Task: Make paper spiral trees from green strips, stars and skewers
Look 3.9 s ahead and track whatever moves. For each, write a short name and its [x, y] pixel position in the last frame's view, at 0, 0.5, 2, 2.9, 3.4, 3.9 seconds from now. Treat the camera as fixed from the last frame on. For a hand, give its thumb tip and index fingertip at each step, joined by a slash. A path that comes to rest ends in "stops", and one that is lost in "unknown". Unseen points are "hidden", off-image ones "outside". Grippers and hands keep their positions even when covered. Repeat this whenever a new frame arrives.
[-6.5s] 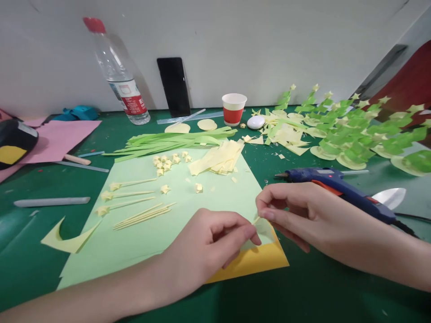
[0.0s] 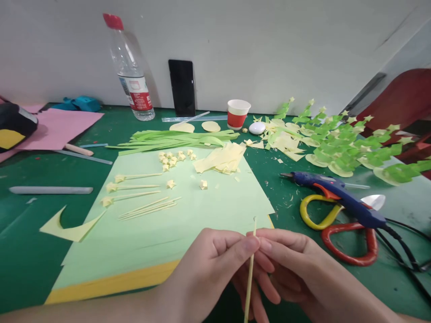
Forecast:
thin yellow paper stick: [251, 269] [269, 267] [278, 259] [269, 265] stops
small yellow paper star: [203, 185] [203, 185] [248, 202] [261, 225] [263, 229] [262, 230]
left hand: [266, 234]/[272, 284] [275, 246]/outside [246, 211]/[243, 204] [257, 235]/[257, 236] stops
right hand: [247, 236]/[258, 270] [263, 227]/[281, 261] [271, 247]/[272, 278] [257, 253]/[262, 294] [261, 258]/[259, 290] [258, 258]/[259, 288]

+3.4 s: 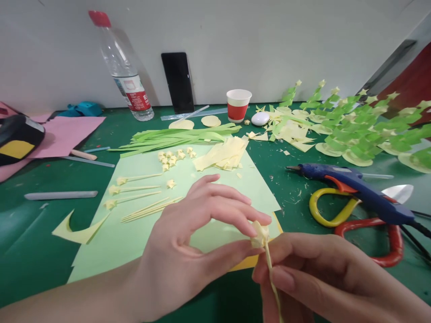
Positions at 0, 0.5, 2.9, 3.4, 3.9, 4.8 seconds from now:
thin yellow paper stick: [271, 275] [271, 275] [146, 168] stops
small yellow paper star: [260, 235] [260, 237] [126, 172] stops
right hand: [257, 270]/[257, 302] [255, 269]/[257, 300] [131, 171]/[138, 168] [169, 175]/[162, 184] [168, 189]/[166, 198] [255, 228]/[262, 241]

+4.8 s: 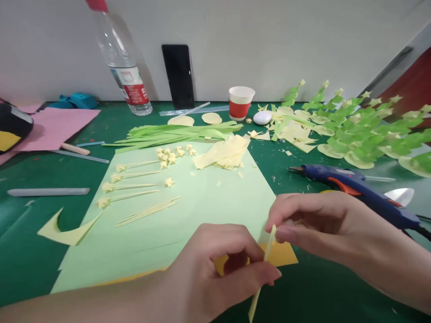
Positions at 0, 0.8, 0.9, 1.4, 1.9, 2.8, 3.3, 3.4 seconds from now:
thin yellow paper stick: [263, 271] [266, 247] [266, 248] [265, 245] [264, 245] [259, 234] [260, 241] [261, 241]
left hand: [276, 269]/[257, 298] [263, 259]/[274, 288] [263, 258]/[274, 287] [261, 250]/[267, 283] [260, 253]/[268, 283] [252, 246]/[259, 272] [255, 251]/[263, 281] [256, 250]/[263, 280]
right hand: [263, 232]/[269, 246] [270, 240]/[272, 254] [271, 243]/[273, 257] [275, 238]/[274, 255] [277, 242]/[273, 253] [271, 237]/[267, 245] [272, 241]/[272, 254] [274, 238]/[274, 253]

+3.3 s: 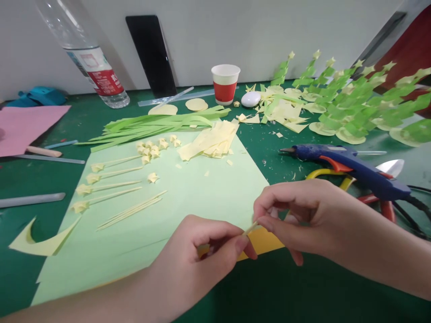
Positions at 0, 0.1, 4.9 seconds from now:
thin yellow paper stick: [249, 230] [250, 230] [239, 230]
left hand: [244, 241]/[254, 269] [245, 240]/[254, 269] [250, 226]/[249, 250]

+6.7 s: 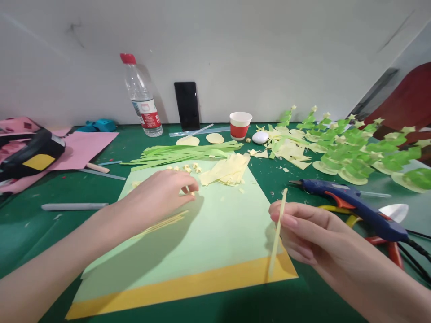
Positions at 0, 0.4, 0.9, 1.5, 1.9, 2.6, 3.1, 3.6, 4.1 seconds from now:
thin yellow paper stick: [277, 232] [280, 258] [270, 276] [268, 279] [268, 282] [274, 285] [272, 279] [273, 284] [272, 280]
small yellow paper star: [220, 206] [243, 211] [250, 226] [254, 233] [256, 236] [257, 236] [257, 236] [257, 239] [257, 240]
left hand: [204, 198]/[205, 198] [238, 220]/[241, 222] [249, 238]/[255, 225] [254, 245]/[266, 225] [254, 251]/[271, 230] [254, 251]/[269, 233] [253, 251]/[268, 233] [255, 251]/[270, 233] [254, 255]/[268, 235]
right hand: [274, 211]/[283, 238] [273, 249]/[275, 266] [258, 268]/[263, 279] [255, 270]/[261, 286] [256, 282]/[268, 292] [256, 289]/[261, 291] [254, 270]/[265, 287] [252, 273]/[260, 287] [252, 271]/[260, 286]

